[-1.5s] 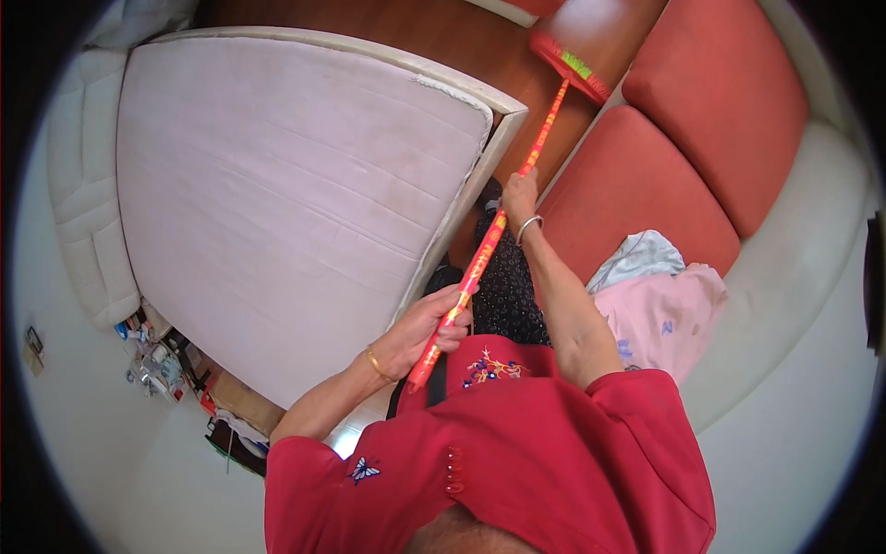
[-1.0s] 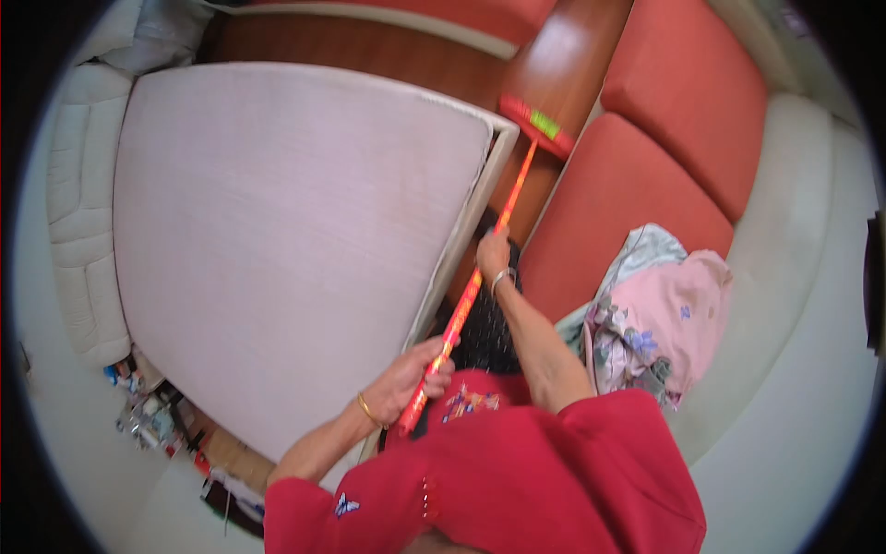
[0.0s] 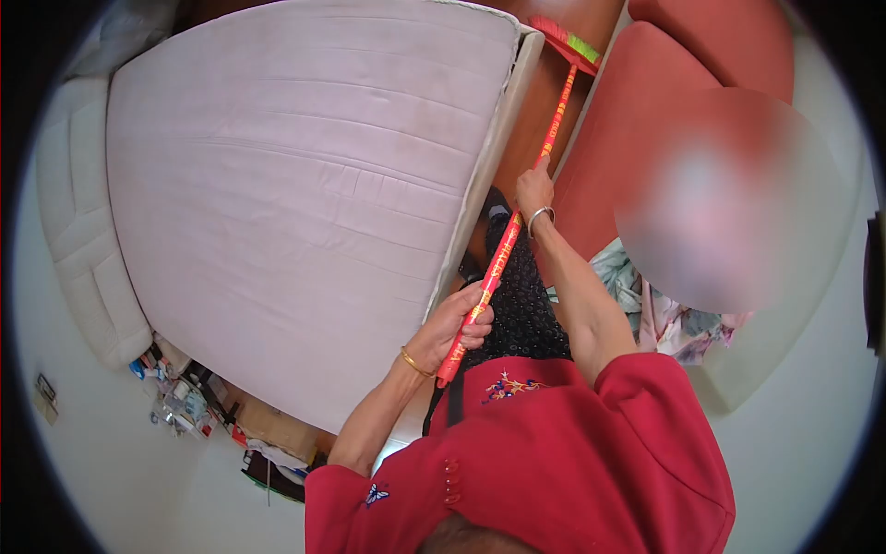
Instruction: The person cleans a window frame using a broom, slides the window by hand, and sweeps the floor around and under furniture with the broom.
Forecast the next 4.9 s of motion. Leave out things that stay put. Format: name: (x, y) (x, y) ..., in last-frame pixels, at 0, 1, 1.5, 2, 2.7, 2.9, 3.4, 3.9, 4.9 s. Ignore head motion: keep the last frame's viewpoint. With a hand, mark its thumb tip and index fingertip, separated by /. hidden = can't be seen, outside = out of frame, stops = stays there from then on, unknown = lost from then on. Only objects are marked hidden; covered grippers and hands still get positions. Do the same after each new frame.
red broom with red and green bristles: (541, 163) (456, 333) (470, 311) (445, 350) (443, 365) (443, 363) (445, 373) (455, 355) (453, 370)
left hand: (484, 293)/(501, 284) (404, 435)/(415, 427) (421, 412)/(427, 401) (400, 430)/(405, 428) (396, 442)/(396, 435) (393, 444)/(396, 427) (411, 449)/(416, 436) (426, 423)/(425, 415) (418, 449)/(422, 443)
right hand: (530, 174)/(543, 159) (446, 343)/(468, 326) (464, 315)/(479, 299) (446, 311)/(458, 298) (455, 327)/(456, 315) (449, 334)/(448, 329) (450, 344)/(453, 333) (473, 320)/(471, 317) (459, 341)/(463, 336)

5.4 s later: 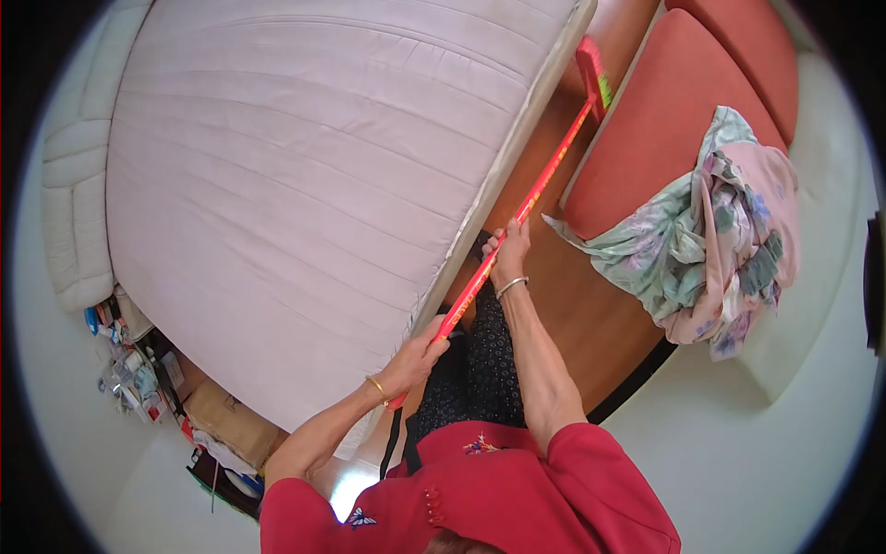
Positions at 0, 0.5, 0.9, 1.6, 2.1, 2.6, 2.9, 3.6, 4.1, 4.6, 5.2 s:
red broom with red and green bristles: (525, 212) (548, 178) (516, 242) (478, 322) (532, 261) (534, 256) (537, 261) (515, 268) (480, 315) (483, 336) (496, 364)
green and pink floral sheet: (706, 233) (706, 233) (706, 233) (706, 233) (704, 230) (700, 223) (705, 226) (681, 250) (681, 250) (682, 261) (712, 253)
left hand: (446, 343)/(447, 318) (498, 279)/(506, 268) (467, 364)/(472, 349) (450, 412)/(454, 398) (505, 392)/(503, 400) (506, 387)/(504, 398) (507, 378)/(505, 387) (502, 405)/(497, 410) (450, 451)/(450, 460) (463, 451)/(462, 458) (495, 442)/(492, 447)
right hand: (514, 219)/(516, 212) (546, 177)/(551, 175) (506, 253)/(524, 244) (521, 293)/(531, 292) (563, 226)/(565, 222) (558, 220)/(560, 217) (555, 215)/(556, 210) (519, 222)/(517, 234) (477, 285)/(479, 294) (597, 265)/(595, 256) (712, 307)/(716, 305)

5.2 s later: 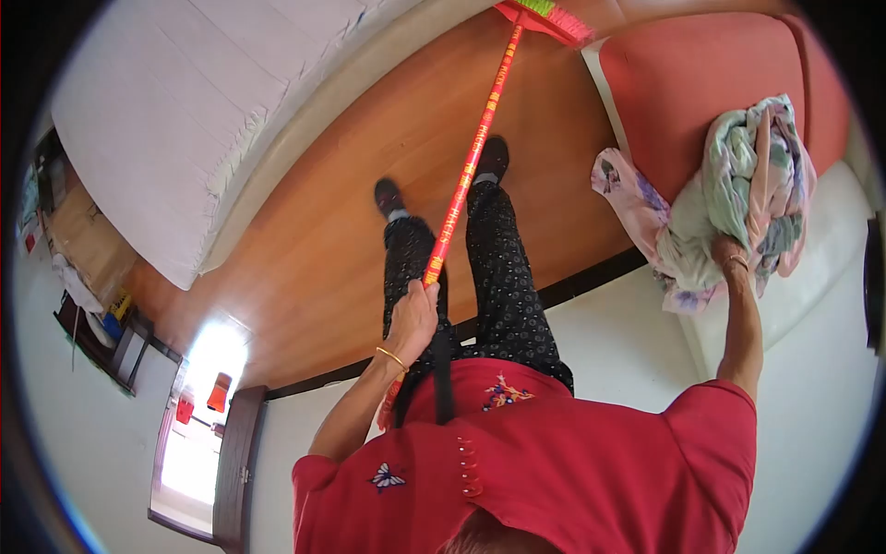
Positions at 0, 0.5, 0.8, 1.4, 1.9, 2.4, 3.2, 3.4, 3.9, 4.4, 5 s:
red broom with red and green bristles: (473, 155) (422, 247) (405, 289) (465, 202) (518, 152) (440, 220) (392, 280) (385, 305) (424, 270) (281, 370) (423, 337)
green and pink floral sheet: (727, 197) (700, 191) stops
left hand: (428, 285)/(416, 295) (361, 354)/(353, 351) (324, 371)/(317, 372) (390, 242)/(380, 241) (473, 179)/(463, 181) (354, 293)/(348, 294) (354, 386)/(352, 387) (359, 417)/(359, 420) (411, 316)/(416, 315) (283, 432)/(288, 427) (368, 398)/(374, 384)
right hand: (716, 243)/(717, 244) (600, 295)/(611, 278) (475, 267)/(481, 264) (498, 182)/(485, 186) (527, 144)/(518, 147) (392, 246)/(387, 253) (369, 314)/(369, 322) (364, 349)/(366, 353) (420, 268)/(419, 261) (281, 402)/(283, 404) (416, 339)/(416, 340)

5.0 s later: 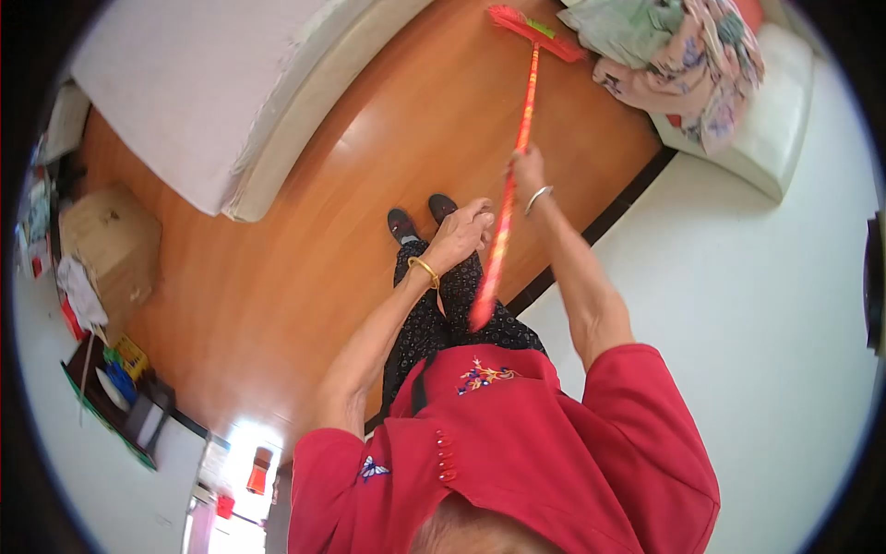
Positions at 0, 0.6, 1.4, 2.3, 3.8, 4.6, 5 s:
red broom with red and green bristles: (522, 145) (496, 261) (585, 292) (409, 411) (353, 438) (390, 429) (310, 467)
left hand: (478, 217)/(481, 203) (306, 311)/(310, 305) (316, 341)/(317, 333) (265, 327)/(270, 320) (258, 394)/(260, 390) (231, 416)/(234, 409) (207, 397)/(209, 393)
right hand: (514, 153)/(514, 156) (494, 305)/(500, 289) (575, 309)/(582, 297) (381, 463)/(393, 452) (352, 487)/(360, 479) (380, 450)/(389, 441) (301, 504)/(308, 497)

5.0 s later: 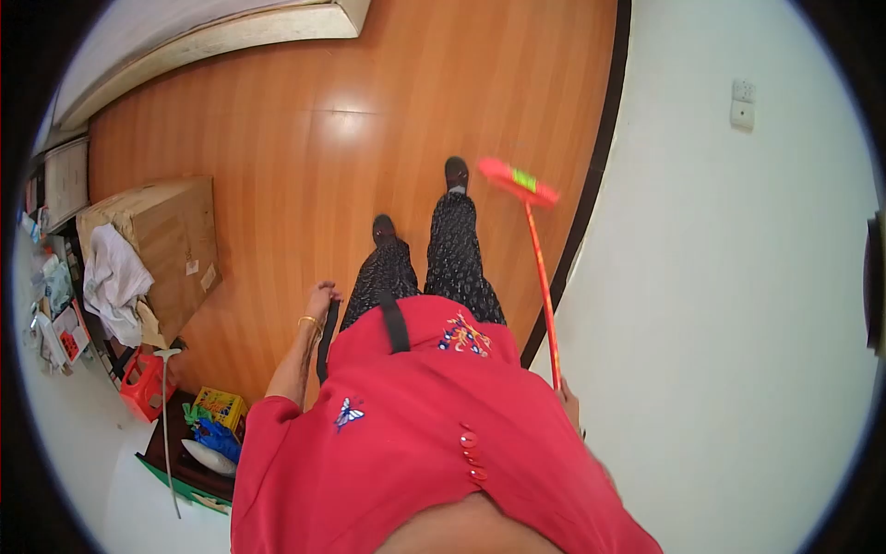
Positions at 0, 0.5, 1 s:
red broom with red and green bristles: (547, 305) (536, 162) (439, 15)
left hand: (332, 287)/(335, 283) (334, 297)/(335, 294) (337, 320)/(339, 316)
right hand: (560, 387)/(562, 372) (558, 246)/(559, 231) (447, 34)/(446, 35)

